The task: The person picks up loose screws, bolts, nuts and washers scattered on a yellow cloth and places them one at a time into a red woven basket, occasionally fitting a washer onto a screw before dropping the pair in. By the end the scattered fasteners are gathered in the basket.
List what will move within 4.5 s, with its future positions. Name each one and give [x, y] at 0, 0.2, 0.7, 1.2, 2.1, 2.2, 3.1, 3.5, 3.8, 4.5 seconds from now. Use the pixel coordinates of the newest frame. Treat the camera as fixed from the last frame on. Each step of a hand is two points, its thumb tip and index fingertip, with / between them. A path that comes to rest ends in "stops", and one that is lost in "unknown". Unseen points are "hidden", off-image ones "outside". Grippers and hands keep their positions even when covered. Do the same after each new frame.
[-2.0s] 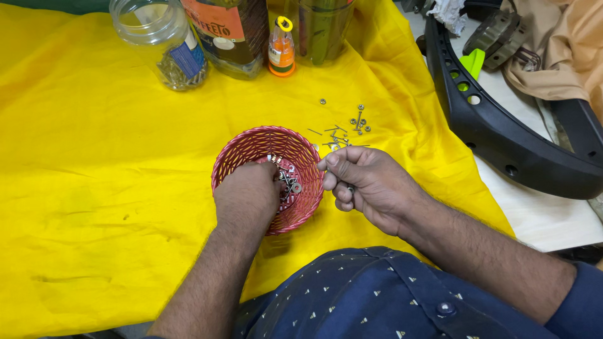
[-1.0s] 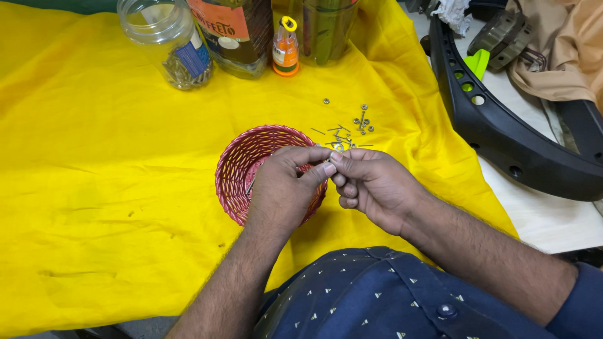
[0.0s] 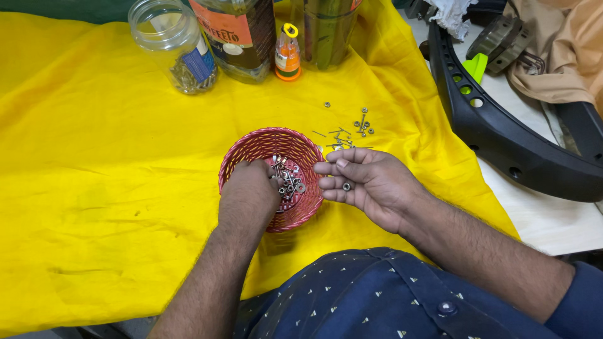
red woven basket: [273, 179] [273, 179] [273, 179] [273, 179] [273, 179] [273, 179] [258, 173] [251, 168] stops
bunch of metal screws, nuts and washers: [351, 137] [351, 137] [351, 137] [351, 137] [351, 137] [351, 137] [344, 150] hidden hidden hidden
steel hex nut: [347, 186] [351, 186] [350, 182] [342, 188] [334, 170] [333, 172] [355, 166] hidden hidden hidden
left hand: [279, 180]/[268, 178] [279, 184]/[265, 179] [316, 154]/[315, 150] [317, 167]/[313, 165] [319, 176]/[312, 161] [325, 175]/[322, 166] [282, 194]/[269, 158] [271, 181]/[265, 154] stops
right hand: [339, 160]/[326, 160] [343, 152]/[337, 162] [336, 156]/[327, 153] [331, 159]/[316, 158] [340, 157]/[337, 158] [338, 158]/[336, 161] [367, 130]/[357, 122] [323, 177]/[310, 159] [333, 143]/[329, 133] [337, 161]/[333, 148]

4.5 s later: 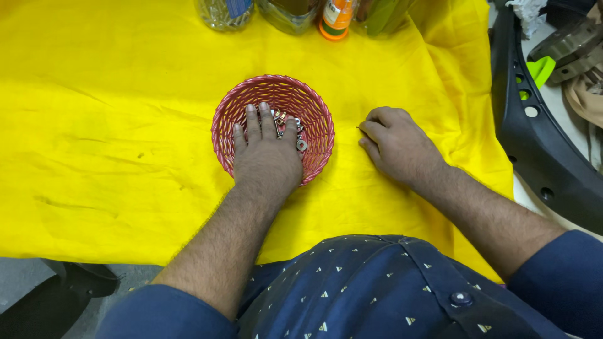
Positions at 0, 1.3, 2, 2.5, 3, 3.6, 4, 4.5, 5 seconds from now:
bunch of metal screws, nuts and washers: hidden [371, 137] [382, 142] [385, 136] [386, 140] [387, 146] [381, 148] [374, 150] hidden
left hand: [293, 146]/[289, 117] [296, 149]/[290, 120] [311, 135]/[297, 127] [377, 135]/[365, 109] [372, 125]/[363, 128] [295, 125]/[292, 115] [362, 150]/[360, 154] [286, 141]/[276, 142] [359, 146]/[358, 134]
right hand: [364, 143]/[363, 128] [377, 144]/[378, 134] [385, 124]/[388, 119] [395, 106]/[395, 104] [385, 117]/[383, 118] [387, 127]/[378, 125] [366, 144]/[371, 136] [371, 145]/[364, 134] [373, 122]/[363, 139]

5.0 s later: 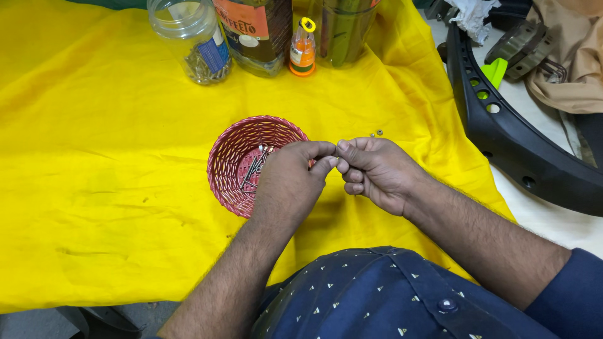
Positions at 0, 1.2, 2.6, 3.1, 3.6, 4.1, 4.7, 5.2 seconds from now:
left hand: [333, 163]/[331, 152] [278, 175]/[271, 173] [293, 162]/[287, 160] [349, 184]/[339, 163] [342, 173]/[337, 163] [285, 159]/[267, 157] [338, 174]/[339, 155] [313, 155]/[305, 153]
right hand: [344, 140]/[338, 156] [336, 150]/[332, 161] [352, 174]/[337, 157] [352, 162]/[347, 147] [352, 161]/[344, 149] [347, 166]/[338, 155] [349, 150]/[335, 154] [351, 156]/[337, 157]

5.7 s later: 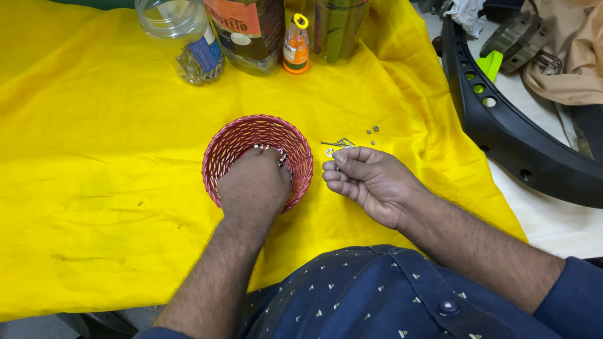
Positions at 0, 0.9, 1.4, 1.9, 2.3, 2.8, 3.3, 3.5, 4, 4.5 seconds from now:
bunch of metal screws, nuts and washers: [343, 144] [343, 144] [343, 144] [337, 147] [336, 142] [335, 135] [342, 144] [346, 147] [354, 156] [354, 152]
left hand: [283, 169]/[275, 164] [312, 162]/[305, 153] [292, 177]/[282, 151] stops
right hand: [343, 155]/[337, 158] [345, 150]/[335, 154] [333, 185]/[342, 145] [331, 174]/[349, 136] [320, 157]/[318, 131] [341, 142]/[341, 132] [348, 150]/[341, 135] [357, 154]/[355, 146] [364, 159]/[356, 152] [364, 150]/[358, 145]

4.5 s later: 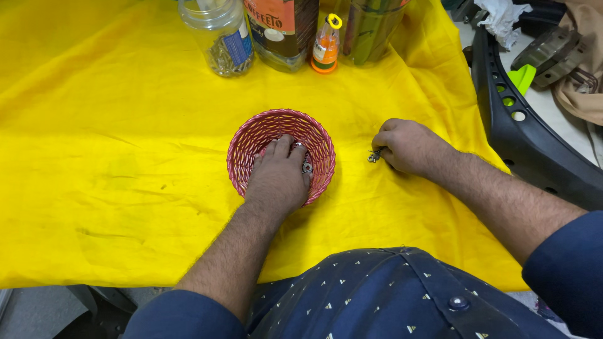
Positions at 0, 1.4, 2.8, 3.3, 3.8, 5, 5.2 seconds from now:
bunch of metal screws, nuts and washers: [375, 155] [388, 134] [359, 155] [351, 153] [343, 152] hidden hidden
left hand: [308, 176]/[299, 146] [338, 142]/[332, 120] [346, 136]/[345, 127] [333, 141]/[337, 136] [331, 138]/[337, 133] [356, 149]/[340, 142] [353, 155]/[343, 143]
right hand: [384, 154]/[378, 149] [391, 126]/[393, 113] [358, 137]/[353, 131] [350, 143]/[348, 128] [347, 139]/[341, 136] [359, 142]/[361, 136] [357, 139]/[357, 140]

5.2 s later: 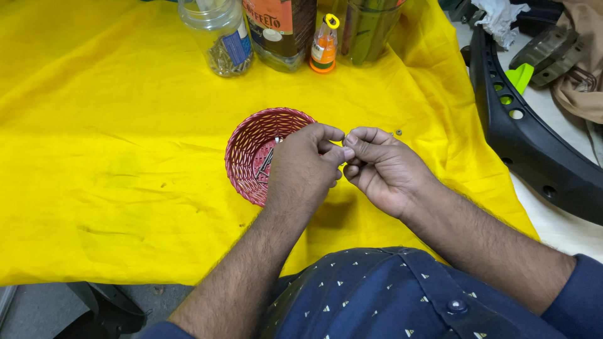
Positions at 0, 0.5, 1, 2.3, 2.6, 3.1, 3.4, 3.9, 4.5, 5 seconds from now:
bunch of metal screws, nuts and washers: hidden [354, 148] [358, 155] [351, 163] [358, 164] [357, 168] [364, 166] [355, 171] [362, 170] [369, 163]
left hand: [350, 151]/[340, 140] [313, 155]/[305, 151] [340, 156]/[342, 141] [333, 143]/[324, 146] [298, 152]/[294, 156] [337, 143]/[337, 138] [349, 150]/[346, 143] [291, 151]/[279, 155] [346, 147]/[344, 127] [358, 155]/[348, 151]
right hand: [354, 136]/[354, 137] [355, 150]/[346, 137] [356, 144]/[341, 134] [349, 143]/[341, 143] [364, 146]/[346, 146] [355, 139]/[345, 149] [357, 132]/[357, 151] [353, 154]/[336, 148] [358, 146]/[352, 147] [367, 131]/[366, 139]

